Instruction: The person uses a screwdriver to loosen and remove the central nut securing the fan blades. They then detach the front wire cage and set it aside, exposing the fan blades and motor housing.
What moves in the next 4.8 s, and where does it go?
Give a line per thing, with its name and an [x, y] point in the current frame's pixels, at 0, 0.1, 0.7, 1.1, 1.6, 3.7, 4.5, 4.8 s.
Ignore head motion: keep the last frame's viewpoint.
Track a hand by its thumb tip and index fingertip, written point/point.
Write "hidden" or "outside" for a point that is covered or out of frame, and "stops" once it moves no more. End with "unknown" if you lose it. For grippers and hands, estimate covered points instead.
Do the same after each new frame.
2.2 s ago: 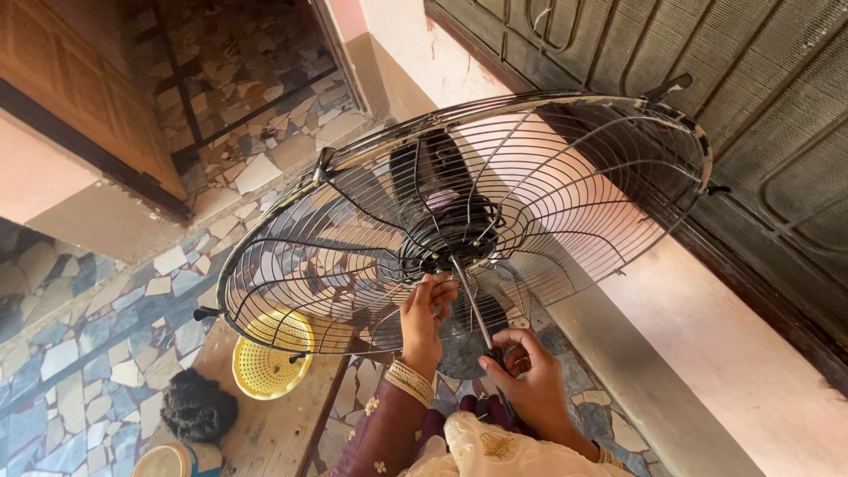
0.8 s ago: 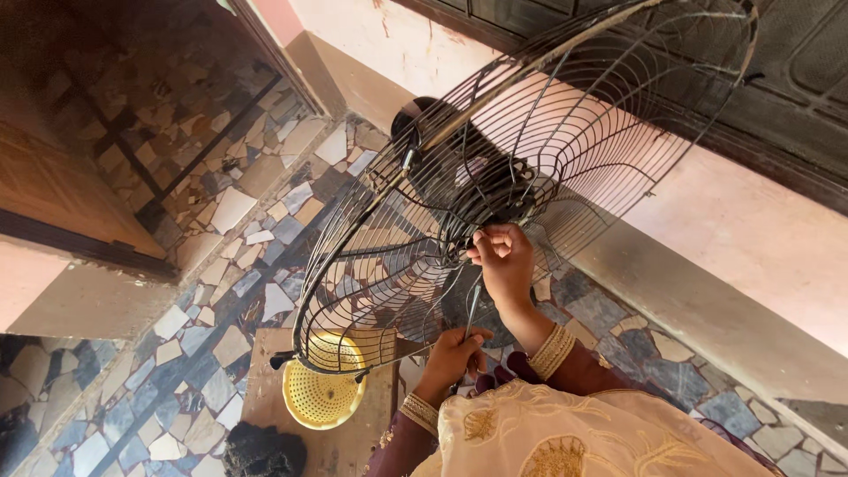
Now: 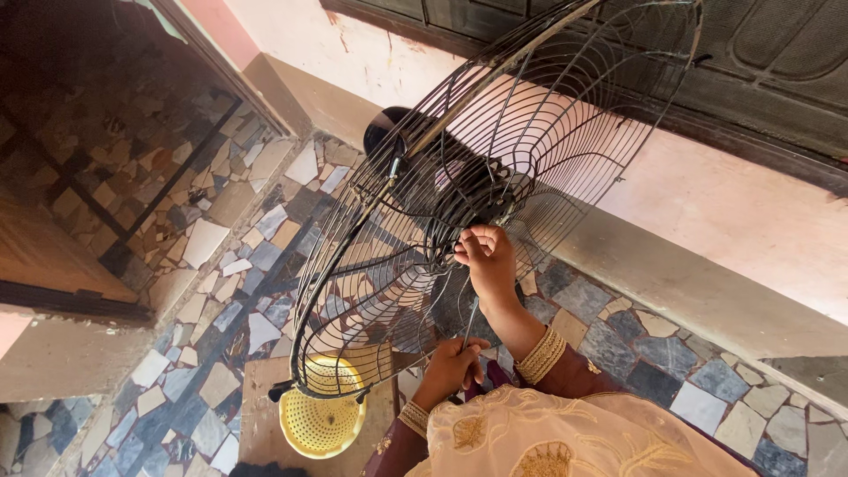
black-handled screwdriver: [466, 342] [466, 341] [468, 349] [473, 353] [474, 354] hidden [385, 468] [385, 468]
left hand: [475, 345]/[486, 348] [474, 346]/[485, 350] [477, 354]/[489, 360] [482, 356]/[492, 360] [485, 359]/[495, 361] [392, 412]/[387, 414] [480, 251]/[473, 244] [479, 241]/[468, 246]
right hand: [466, 234]/[469, 233] [467, 232]/[468, 233] [476, 226]/[465, 240] [473, 232]/[469, 231] [486, 228]/[476, 234] [491, 223]/[485, 225] [500, 226]/[482, 232] [500, 225]/[483, 234]

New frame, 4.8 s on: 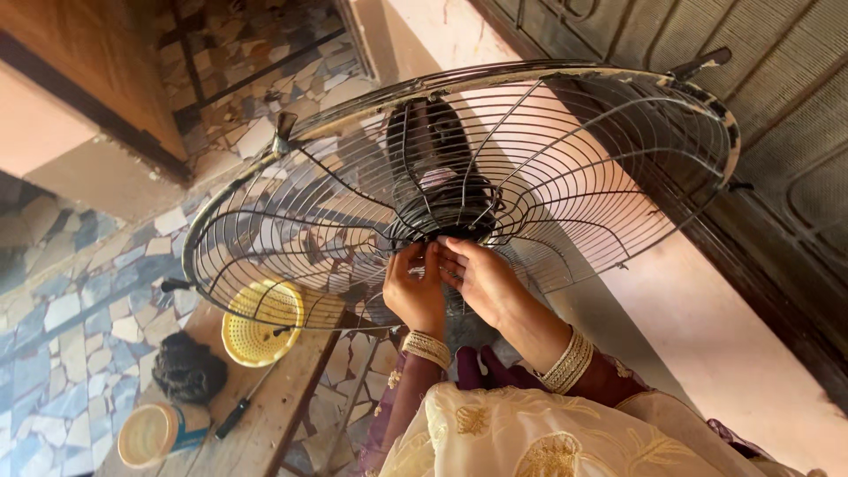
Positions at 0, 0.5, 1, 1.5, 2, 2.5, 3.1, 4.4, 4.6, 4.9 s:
small metal screw: hidden hidden hidden hidden hidden [431, 267] [423, 300] [272, 374] [265, 369] [267, 351]
left hand: [429, 246]/[419, 246] [415, 239]/[420, 248] [403, 242]/[420, 246] [414, 249]/[414, 259] [416, 243]/[422, 253] [419, 251]/[423, 261] [406, 304]/[420, 300] [274, 381]/[270, 371] [266, 374]/[264, 366] [278, 349]/[273, 345]
right hand: [455, 242]/[440, 242] [456, 237]/[438, 241] [425, 265]/[406, 272] [430, 260]/[414, 269] [428, 247]/[421, 259] [434, 259]/[431, 257] [435, 289]/[420, 295] [278, 378]/[278, 370] [271, 374]/[271, 368] [291, 358]/[289, 352]

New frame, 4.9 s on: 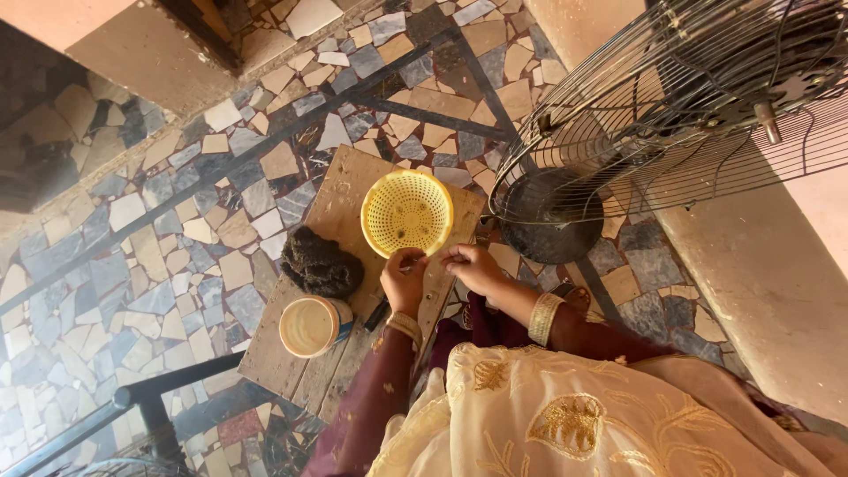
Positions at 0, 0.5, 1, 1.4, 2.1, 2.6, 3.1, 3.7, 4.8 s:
black-handled screwdriver: [384, 306] [384, 306] [384, 306] [384, 306] [384, 306] [418, 310] [648, 244] [733, 228] [710, 232]
small metal screw: [415, 260] [403, 233] hidden hidden hidden hidden hidden hidden hidden
left hand: [425, 258]/[420, 253] [412, 237]/[415, 234] [388, 227]/[385, 222] [484, 266]/[483, 260] [417, 320]/[394, 298] [434, 328]/[426, 314] [648, 251]/[648, 243] [720, 222]/[723, 212] [709, 216]/[710, 205]
right hand: [445, 266]/[440, 260] [464, 273]/[463, 267] [484, 276]/[481, 271] [498, 267]/[491, 262] [545, 304]/[540, 299] [540, 316]/[535, 311] [645, 282]/[654, 255] [739, 262]/[746, 230] [722, 253]/[699, 274]

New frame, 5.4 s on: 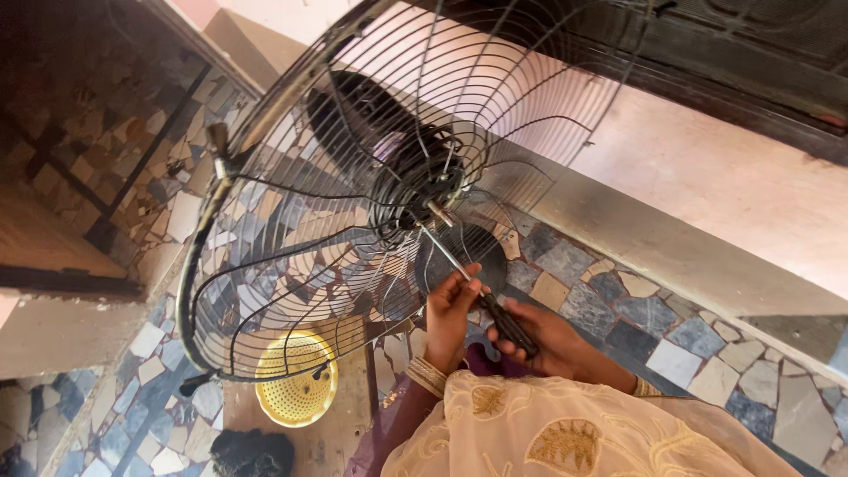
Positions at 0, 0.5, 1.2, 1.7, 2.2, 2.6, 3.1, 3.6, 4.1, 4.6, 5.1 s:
black-handled screwdriver: [480, 290] [476, 294] [471, 301] [438, 309] [423, 333] [419, 341] [420, 348] [347, 436] [345, 445] [343, 458] outside
small metal screw: [420, 224] [420, 224] [420, 224] [420, 224] [412, 237] [421, 226] [419, 226] [420, 226] [423, 234] [420, 239] [439, 242]
left hand: [475, 281]/[478, 266] [465, 275]/[468, 268] [456, 275]/[453, 273] [429, 286]/[435, 278] [416, 313]/[420, 297] [417, 329]/[421, 313] [419, 340]/[425, 327] [355, 426]/[350, 414] [348, 417]/[347, 412] [409, 388]/[413, 383] [436, 259]/[440, 253]
right hand: [509, 299]/[487, 315] [497, 307]/[496, 313] [486, 301]/[472, 326] [443, 228]/[427, 235] [426, 225]/[422, 227] [429, 222]/[424, 234] [427, 225]/[426, 233] [426, 225]/[428, 227] [433, 230]/[434, 229] [425, 233]/[428, 232] [446, 239]/[448, 232]

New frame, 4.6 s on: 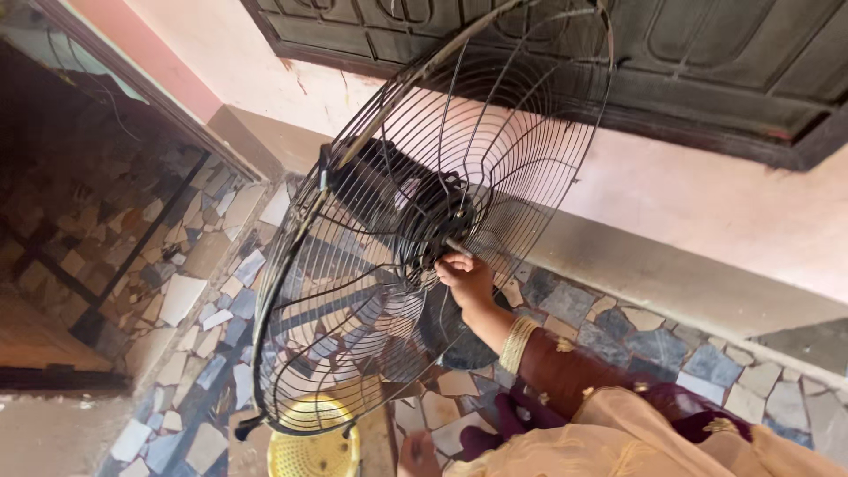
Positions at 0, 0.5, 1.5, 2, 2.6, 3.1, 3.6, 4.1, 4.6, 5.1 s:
small metal screw: [439, 262] [452, 268] [442, 276] [441, 276] [439, 273] [441, 275] [438, 275] [440, 281] [438, 287] [435, 287]
left hand: [434, 421]/[437, 416] [450, 287]/[452, 282] [436, 281]/[440, 281] [428, 286]/[438, 280] [428, 278]/[432, 278] [419, 284]/[434, 279] [431, 279]/[435, 279] [423, 288]/[433, 284] [423, 286]/[432, 293] [425, 292]/[428, 296]
right hand: [438, 263]/[441, 262] [458, 267]/[459, 261] [466, 281]/[447, 271] [461, 275]/[452, 273] [460, 273]/[452, 272] [460, 273]/[453, 274] [455, 278]/[450, 274] [460, 277]/[453, 276] [455, 278]/[448, 280] [440, 273]/[438, 284]

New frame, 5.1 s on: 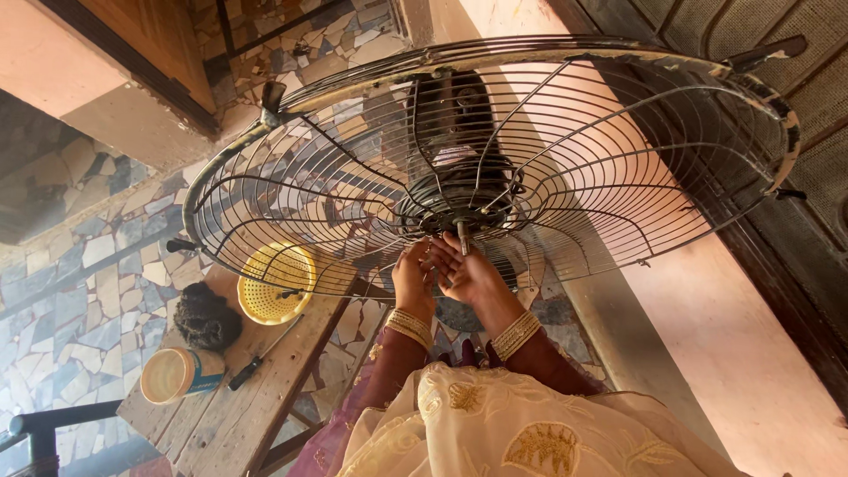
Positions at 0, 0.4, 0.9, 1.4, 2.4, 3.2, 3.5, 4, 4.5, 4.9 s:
small metal screw: [432, 244] [437, 247] [441, 250] [436, 254] [433, 258] [455, 250] [456, 254] [404, 290] [328, 319] [282, 309]
left hand: [421, 241]/[421, 247] [424, 248]/[430, 245] [430, 255]/[433, 257] [436, 259]/[439, 259] [432, 261]/[437, 262] [450, 252]/[458, 253] [451, 255]/[455, 251] [402, 293]/[399, 282] [330, 320]/[326, 315] [286, 305]/[286, 305]
right hand: [446, 236]/[438, 243] [449, 235]/[443, 243] [461, 232]/[454, 243] [468, 241]/[456, 246] [476, 244]/[464, 248] [468, 251]/[473, 250] [456, 264]/[459, 256] [413, 295]/[407, 288] [363, 327]/[357, 322] [362, 330]/[359, 329]

